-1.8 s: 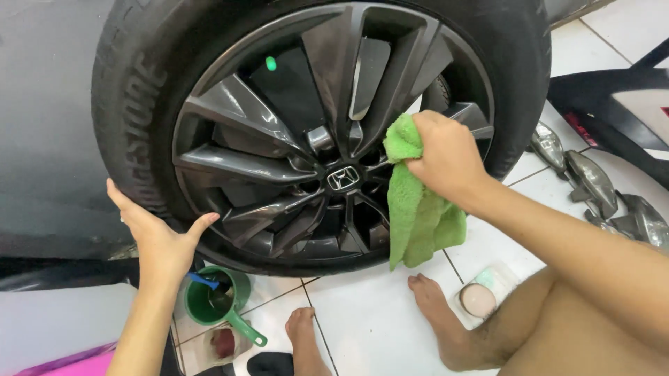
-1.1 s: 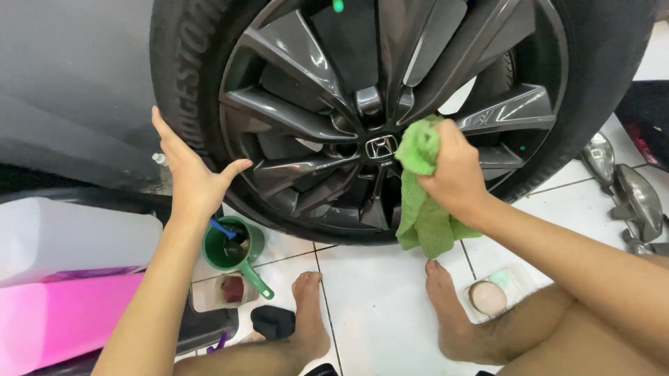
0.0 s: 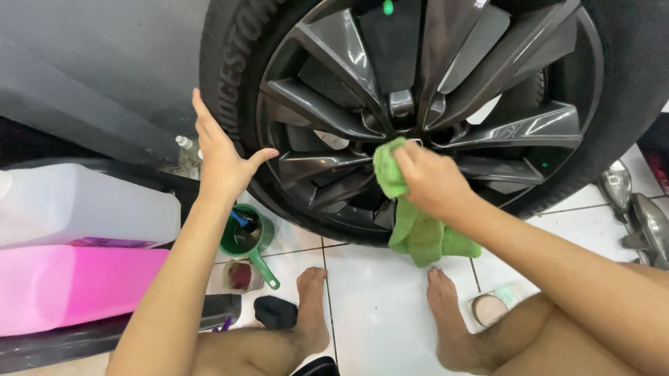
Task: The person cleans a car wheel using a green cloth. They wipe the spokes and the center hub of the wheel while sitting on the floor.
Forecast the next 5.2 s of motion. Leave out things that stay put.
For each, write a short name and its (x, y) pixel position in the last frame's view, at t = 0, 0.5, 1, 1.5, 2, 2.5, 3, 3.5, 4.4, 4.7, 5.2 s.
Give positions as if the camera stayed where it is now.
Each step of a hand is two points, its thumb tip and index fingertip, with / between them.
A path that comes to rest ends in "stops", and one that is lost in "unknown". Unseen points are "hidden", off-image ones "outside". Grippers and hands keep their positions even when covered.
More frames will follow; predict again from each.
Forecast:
green cloth: (414, 214) (384, 216) (382, 211) (365, 213) (408, 209) (416, 206) (417, 210) (423, 219) (446, 210) (481, 211) (488, 214)
right hand: (395, 177)/(403, 160) (363, 168)/(354, 158) (369, 172)/(357, 155) (348, 175)/(343, 153) (414, 196)/(396, 164) (407, 174)/(402, 145) (413, 180)/(409, 156) (425, 194)/(418, 171) (444, 193)/(447, 165) (496, 196)/(503, 173) (514, 194)/(524, 177)

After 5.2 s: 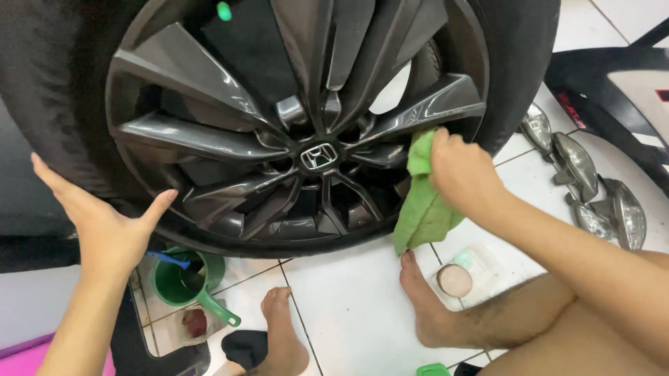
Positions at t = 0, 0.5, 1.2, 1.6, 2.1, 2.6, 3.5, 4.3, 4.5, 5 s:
green cloth: (422, 196) (439, 190) (443, 188) (381, 196) (406, 167) (369, 194) (383, 197) (439, 170) (417, 179) (395, 182)
right hand: (442, 170)/(446, 151) (470, 162)/(458, 143) (458, 175)/(461, 149) (382, 191)/(379, 158) (418, 124)/(436, 107) (368, 169)/(368, 133) (389, 182)/(368, 135) (451, 147)/(457, 102) (430, 163)/(427, 124) (404, 167)/(402, 141)

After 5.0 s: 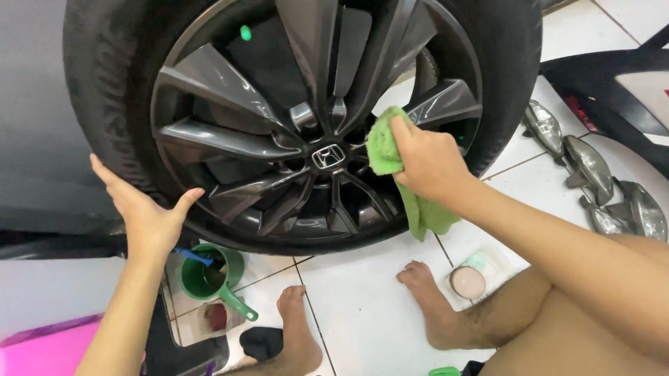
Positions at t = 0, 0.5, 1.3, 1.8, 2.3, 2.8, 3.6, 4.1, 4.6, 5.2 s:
green cloth: (399, 180) (378, 199) (383, 212) (391, 225) (394, 222) (390, 225) (372, 220) (361, 207) (362, 209) (357, 211)
right hand: (408, 166)/(404, 141) (397, 181)/(363, 169) (400, 204)/(389, 186) (410, 217)/(399, 191) (412, 215)/(410, 181) (406, 218)/(401, 215) (377, 221)/(382, 209) (366, 198)/(361, 185) (366, 204)/(370, 180) (360, 207)/(363, 179)

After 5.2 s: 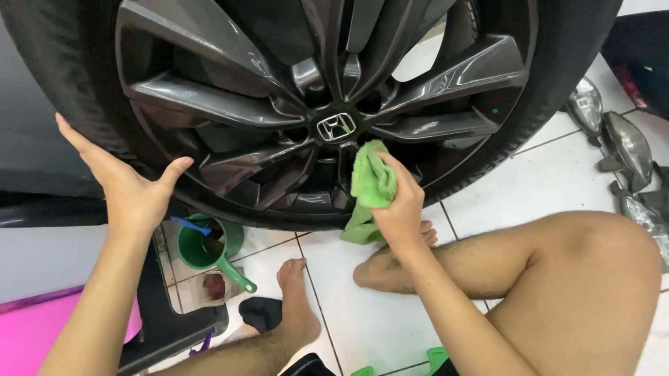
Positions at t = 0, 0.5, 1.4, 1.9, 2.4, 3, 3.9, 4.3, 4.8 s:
green cloth: (368, 192) (378, 205) (367, 224) (360, 217) (357, 224) (353, 232) (353, 208) (361, 215) (363, 215)
right hand: (371, 187)/(376, 156) (383, 200)/(396, 174) (382, 222)/(380, 198) (375, 219)/(369, 210) (373, 220)/(367, 209) (371, 224)/(366, 195) (365, 188)/(359, 163) (379, 193)/(374, 171) (377, 197)/(374, 174)

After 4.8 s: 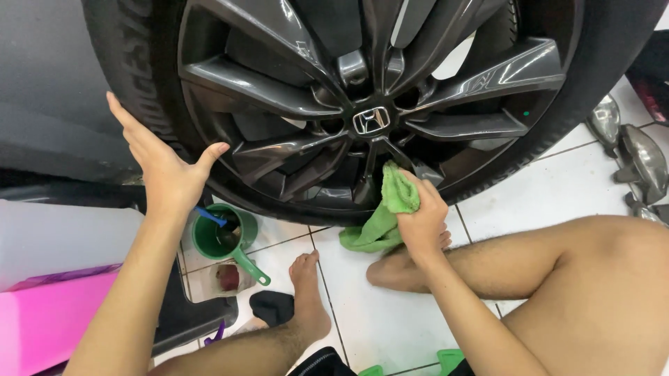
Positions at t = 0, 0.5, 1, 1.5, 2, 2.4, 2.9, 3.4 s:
green cloth: (386, 212) (371, 228) (370, 206) (365, 188) (363, 181) (371, 189) (382, 185) (339, 202)
right hand: (400, 194)/(399, 172) (383, 234)/(387, 204) (384, 204)/(385, 181) (373, 175)/(379, 148) (373, 138)/(378, 110) (365, 167)/(368, 146) (373, 145)/(376, 121) (347, 204)/(329, 174)

